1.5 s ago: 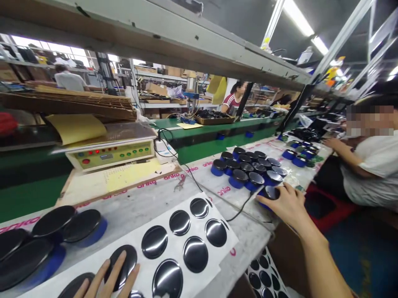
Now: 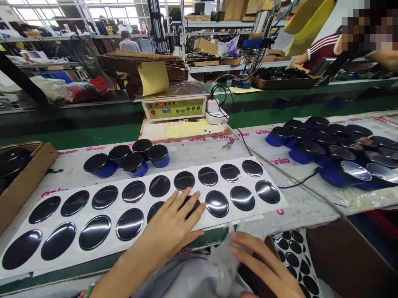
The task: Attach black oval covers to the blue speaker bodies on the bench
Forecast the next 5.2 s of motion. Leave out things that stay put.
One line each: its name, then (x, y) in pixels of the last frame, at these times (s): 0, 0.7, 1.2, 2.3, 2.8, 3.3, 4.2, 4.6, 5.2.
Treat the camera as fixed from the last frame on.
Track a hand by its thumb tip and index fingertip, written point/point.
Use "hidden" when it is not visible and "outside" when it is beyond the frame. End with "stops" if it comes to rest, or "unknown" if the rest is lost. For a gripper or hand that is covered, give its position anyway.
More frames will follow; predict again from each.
white sheet of black oval covers: (146, 211) (148, 210) (146, 205) (151, 214) (154, 215) (157, 216) (153, 217) (155, 217) (156, 213)
bunch of black ring trimmings: hidden hidden hidden hidden hidden hidden (231, 180) (235, 181) (245, 216)
left hand: (200, 228)/(206, 203) (196, 233)/(204, 228) (169, 214)/(206, 210) (221, 217)/(222, 182) (223, 216)/(223, 181) (222, 210)/(218, 180) (208, 202)/(210, 181) (207, 201)/(211, 182) (202, 214)/(202, 181)

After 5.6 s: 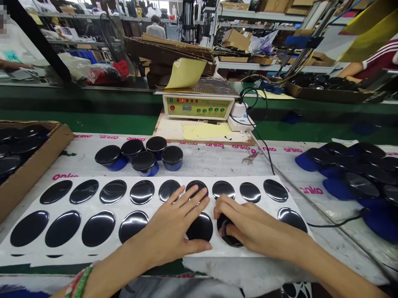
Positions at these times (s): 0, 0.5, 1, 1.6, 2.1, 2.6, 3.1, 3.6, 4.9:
white sheet of black oval covers: (159, 214) (162, 216) (162, 214) (163, 215) (164, 215) (165, 215) (185, 217) (189, 213) (190, 213)
bunch of black ring trimmings: (231, 232) (240, 235) (289, 211) (241, 200) (267, 207) (290, 210) (254, 193) (252, 194) (266, 195)
bunch of black ring trimmings: hidden hidden hidden hidden hidden hidden hidden (205, 196) (247, 222)
left hand: (211, 250)/(213, 201) (215, 253)/(218, 204) (220, 252)/(220, 204) unknown
right hand: (233, 225)/(219, 223) (239, 220)/(231, 226) (261, 204)/(255, 197) (236, 193)/(224, 190) (260, 194)/(261, 201) (283, 195)/(276, 200) (246, 180)/(248, 187) (248, 178)/(250, 189) (265, 175)/(265, 191)

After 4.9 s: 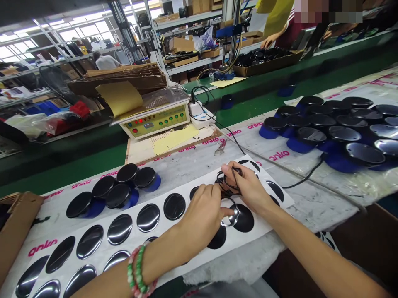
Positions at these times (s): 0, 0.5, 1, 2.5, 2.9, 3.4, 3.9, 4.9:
bunch of black ring trimmings: (230, 182) (227, 185) (288, 199) (225, 217) (225, 216) (224, 215) (234, 224) (216, 217)
bunch of black ring trimmings: (229, 213) (199, 234) hidden hidden hidden hidden hidden hidden
left hand: (230, 206)/(224, 200) (201, 211)/(200, 220) (211, 215)/(219, 224) (188, 219)/(200, 219) (184, 225)/(200, 220) (173, 235)/(178, 246) (188, 192)/(198, 190) (189, 196)/(188, 192)
right hand: (222, 165)/(231, 178) (216, 173)/(226, 182) (275, 167)/(271, 188) (206, 199)/(228, 213) (209, 197)/(229, 212) (209, 196)/(229, 212) (222, 193)/(232, 218) (208, 197)/(203, 212)

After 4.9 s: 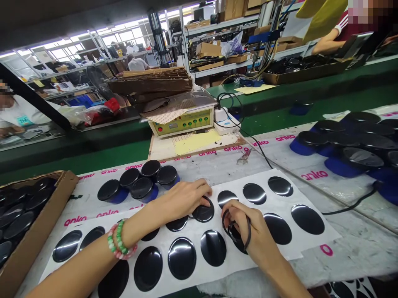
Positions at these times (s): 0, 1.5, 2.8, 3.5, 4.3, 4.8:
white sheet of black oval covers: (190, 233) (197, 233) (196, 228) (196, 229) (187, 235) (188, 235)
bunch of black ring trimmings: (239, 229) (220, 263) (204, 244) (205, 239) (183, 257) (184, 256)
bunch of black ring trimmings: hidden (168, 259) (167, 222) (38, 283) (132, 276) (124, 288)
left hand: (209, 201)/(208, 197) (182, 232)/(185, 232) (180, 204)/(184, 204) (54, 240)/(44, 258) (158, 238)/(157, 242) (151, 253)/(154, 256)
right hand: (231, 206)/(225, 221) (199, 227)/(205, 258) (195, 224)/(194, 238) (194, 220)/(198, 233) (180, 234)/(163, 223) (182, 235)/(167, 223)

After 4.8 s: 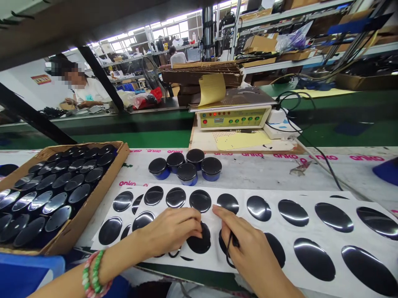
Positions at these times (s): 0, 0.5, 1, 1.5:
bunch of black ring trimmings: (231, 246) (243, 245) (242, 236) (243, 240)
bunch of black ring trimmings: (175, 251) (130, 215) (157, 199) (175, 189)
left hand: (198, 231)/(199, 234) (152, 184)/(138, 199) (206, 197)/(214, 199) (210, 202)/(212, 205)
right hand: (230, 226)/(212, 210) (230, 224)/(217, 207) (238, 223)/(217, 212) (237, 223)/(218, 219)

